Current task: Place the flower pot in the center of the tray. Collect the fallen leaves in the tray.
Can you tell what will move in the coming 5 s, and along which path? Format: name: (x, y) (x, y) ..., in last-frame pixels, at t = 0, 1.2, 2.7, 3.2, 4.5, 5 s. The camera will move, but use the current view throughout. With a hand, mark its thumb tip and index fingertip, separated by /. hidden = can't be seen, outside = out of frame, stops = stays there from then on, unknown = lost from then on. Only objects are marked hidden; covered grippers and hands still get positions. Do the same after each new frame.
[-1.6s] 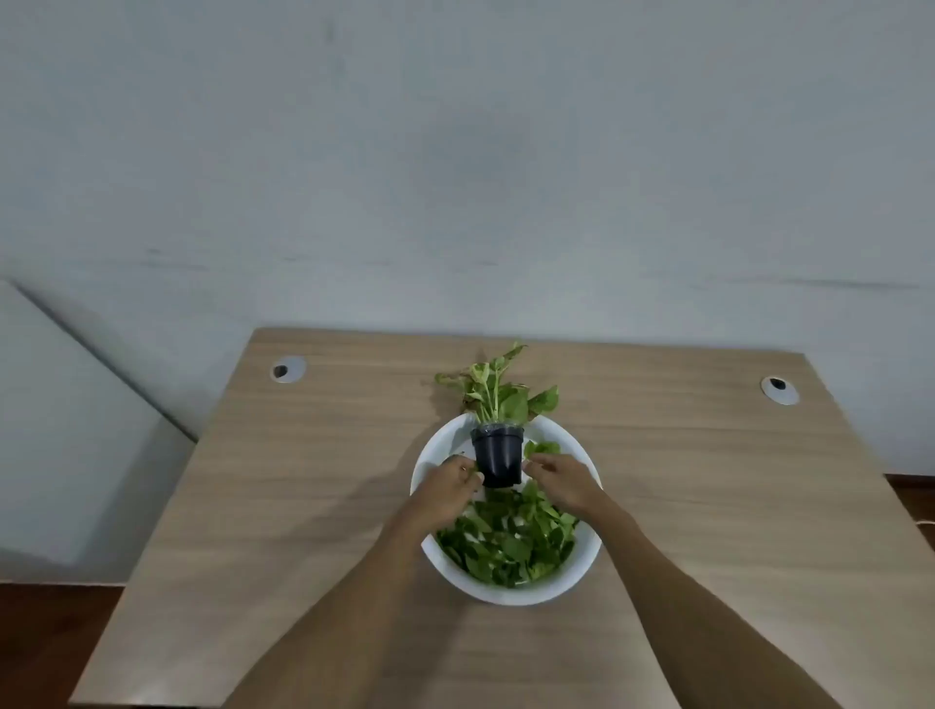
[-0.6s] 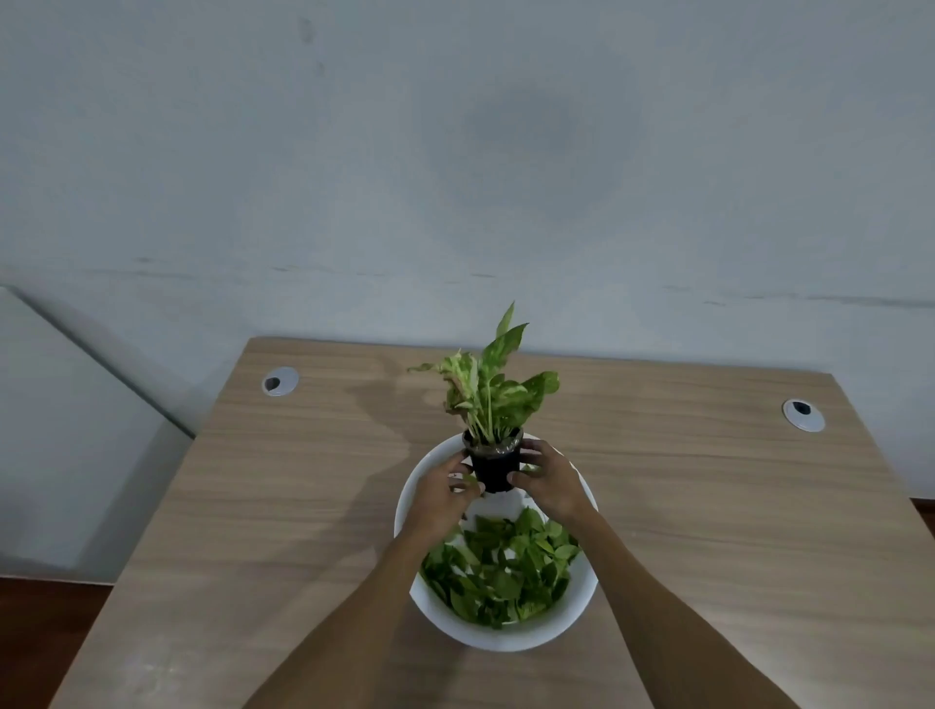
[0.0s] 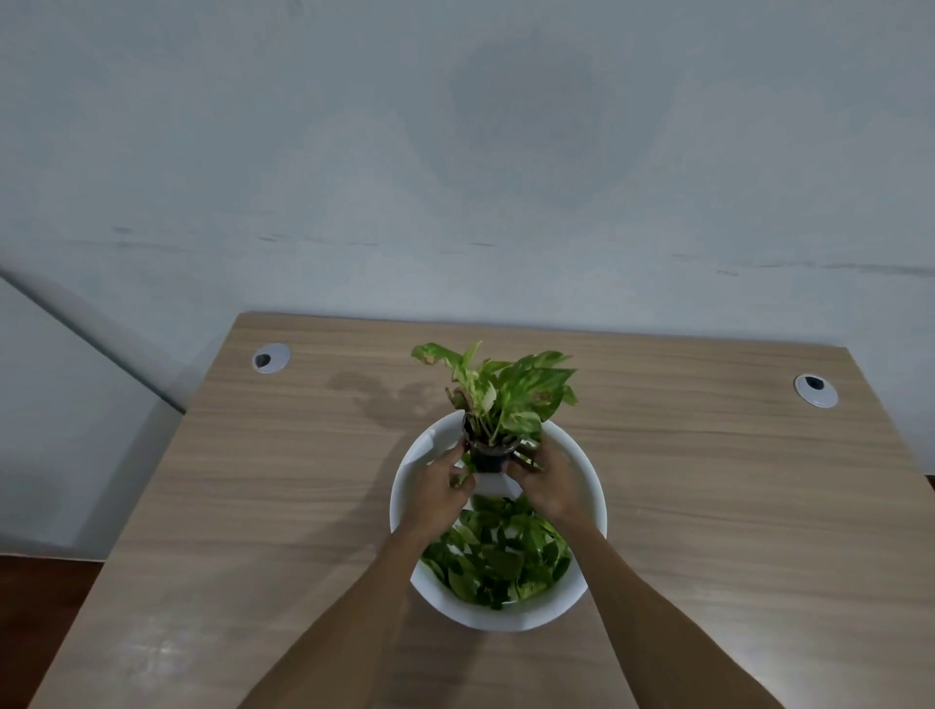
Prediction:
left hand: (472, 477)/(473, 430) (458, 479)/(459, 449) (461, 477)/(456, 453) (465, 466)/(461, 460) (466, 526)/(462, 534) (470, 524)/(461, 516)
right hand: (510, 468)/(515, 437) (541, 464)/(530, 448) (519, 485)/(524, 455) (499, 493)/(512, 464) (520, 536)/(525, 533) (510, 531)/(524, 487)

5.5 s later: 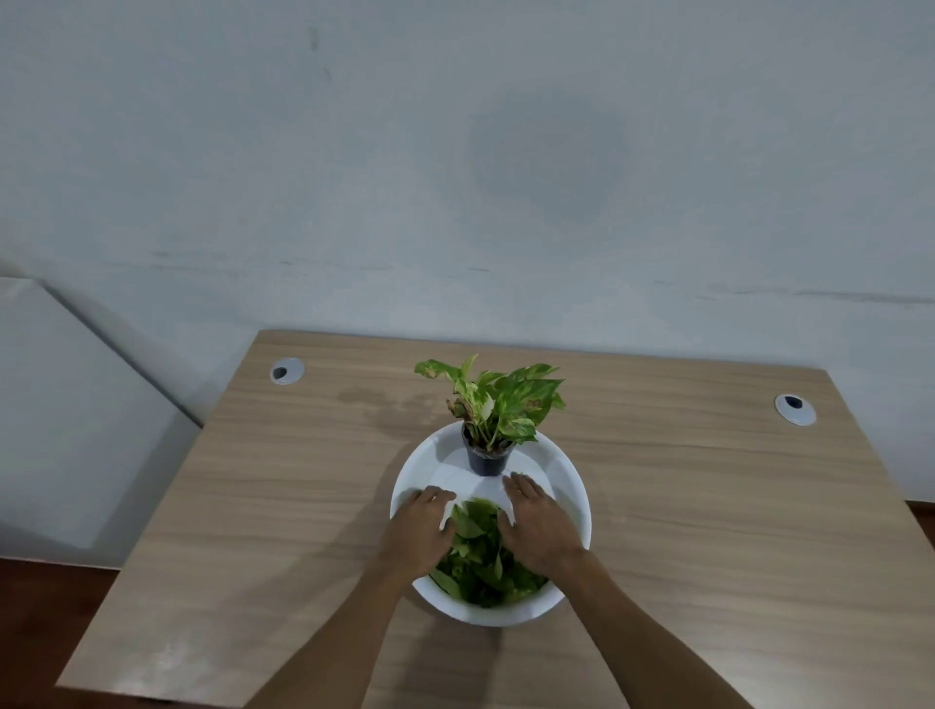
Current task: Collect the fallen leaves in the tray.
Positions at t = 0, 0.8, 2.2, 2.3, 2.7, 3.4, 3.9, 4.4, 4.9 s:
large bunch of loose green leaves: (482, 556) (474, 558) (487, 565) (487, 566) (488, 566) (472, 572) (489, 572) (480, 586) (482, 586)
left hand: (450, 518)/(454, 497) (437, 536)/(440, 511) (459, 552)/(455, 541) (461, 549)/(458, 542) (463, 551)/(466, 538) (452, 560)/(454, 536) (473, 555)/(464, 523) (470, 552)/(465, 569) (469, 555)/(481, 564)
right hand: (501, 508)/(508, 472) (477, 539)/(473, 502) (522, 552)/(528, 551) (518, 542)/(524, 551) (507, 563)/(505, 549) (482, 581)/(489, 586) (506, 561)/(520, 558) (488, 558)/(505, 587) (484, 561)/(483, 576)

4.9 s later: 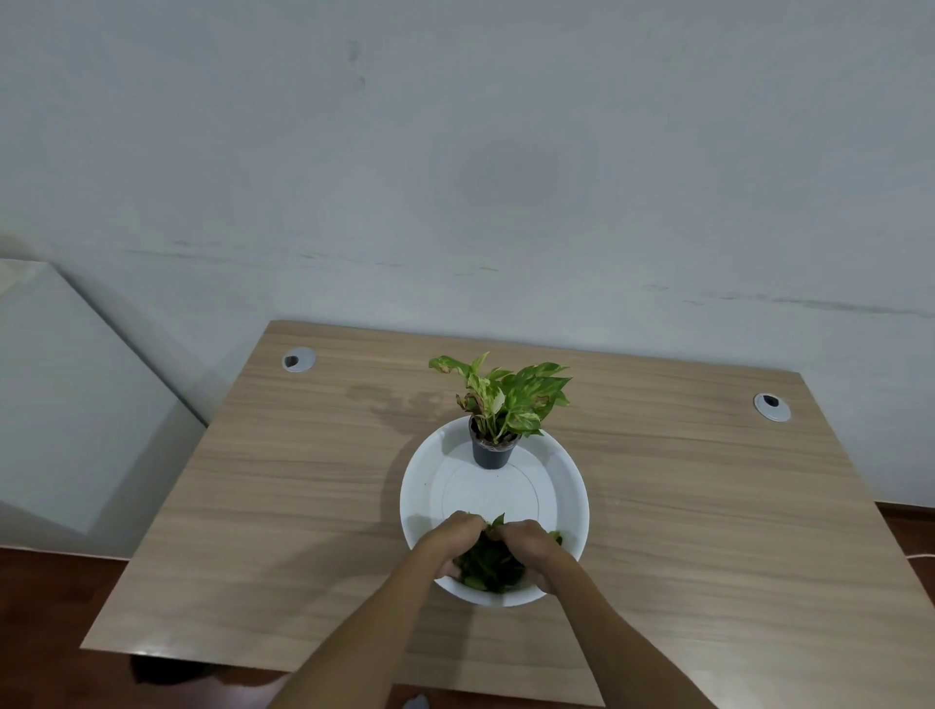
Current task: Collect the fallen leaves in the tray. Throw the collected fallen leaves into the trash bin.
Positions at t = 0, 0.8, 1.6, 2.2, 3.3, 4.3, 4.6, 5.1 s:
large bunch of loose green leaves: (489, 557) (492, 512) (484, 507) (435, 492) (125, 553) (232, 618) (236, 630) (221, 641)
left hand: (478, 528)/(489, 537) (495, 503)/(501, 504) (487, 511)/(490, 502) (399, 505)/(400, 499) outside (133, 607)/(144, 595) (136, 615)/(154, 605) (124, 628)/(141, 621)
right hand: (491, 534)/(489, 549) (498, 512)/(490, 508) (494, 511)/(485, 501) (411, 506)/(403, 495) outside (158, 597)/(162, 592) (174, 604)/(182, 593) (164, 622)/(175, 604)

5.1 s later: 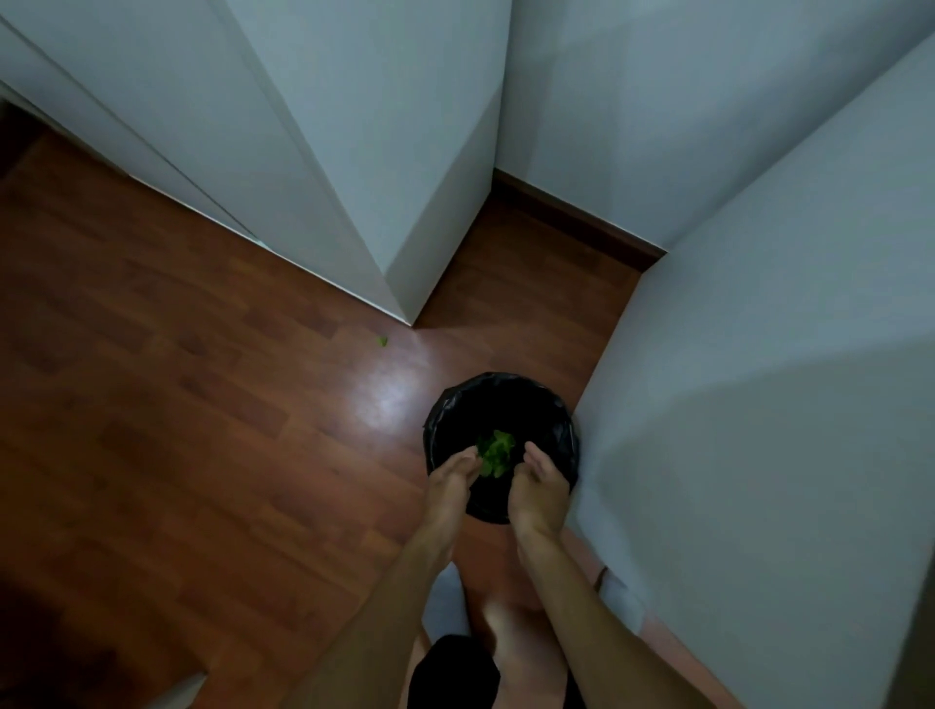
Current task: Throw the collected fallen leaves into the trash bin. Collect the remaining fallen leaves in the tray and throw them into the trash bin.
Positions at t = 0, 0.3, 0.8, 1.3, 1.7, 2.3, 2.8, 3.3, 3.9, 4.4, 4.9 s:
left hand: (473, 461)/(480, 449) (472, 505)/(485, 503) outside/(525, 702) unknown
right hand: (522, 472)/(525, 445) (507, 502)/(515, 475) (589, 698)/(558, 600) unknown

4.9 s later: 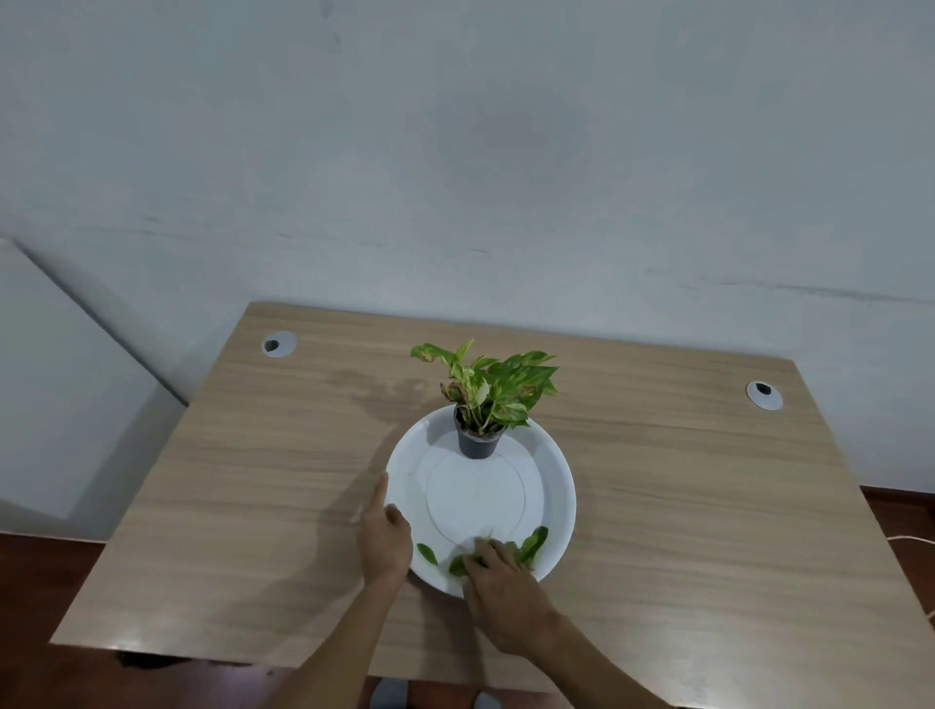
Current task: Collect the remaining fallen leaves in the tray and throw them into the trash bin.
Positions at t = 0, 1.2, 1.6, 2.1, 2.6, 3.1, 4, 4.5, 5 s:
small bunch of loose green leaves: (489, 554) (429, 543) (451, 516) (420, 504) (392, 506) (390, 500) (396, 502) (394, 499) (329, 528)
left hand: (388, 506)/(384, 474) (389, 507)/(382, 473) (398, 484)/(406, 465) (416, 474)/(442, 465) (384, 485)/(409, 471) (382, 478)/(408, 463) (383, 478)/(414, 468) (391, 473)/(419, 459) (317, 511)/(341, 486)
right hand: (468, 581)/(470, 573) (427, 550)/(435, 555) (452, 511)/(439, 507) (424, 490)/(409, 486) (455, 525)/(447, 495) (464, 569)/(434, 540) (449, 513)/(440, 513) (399, 481)/(384, 475) (371, 467)/(365, 443)

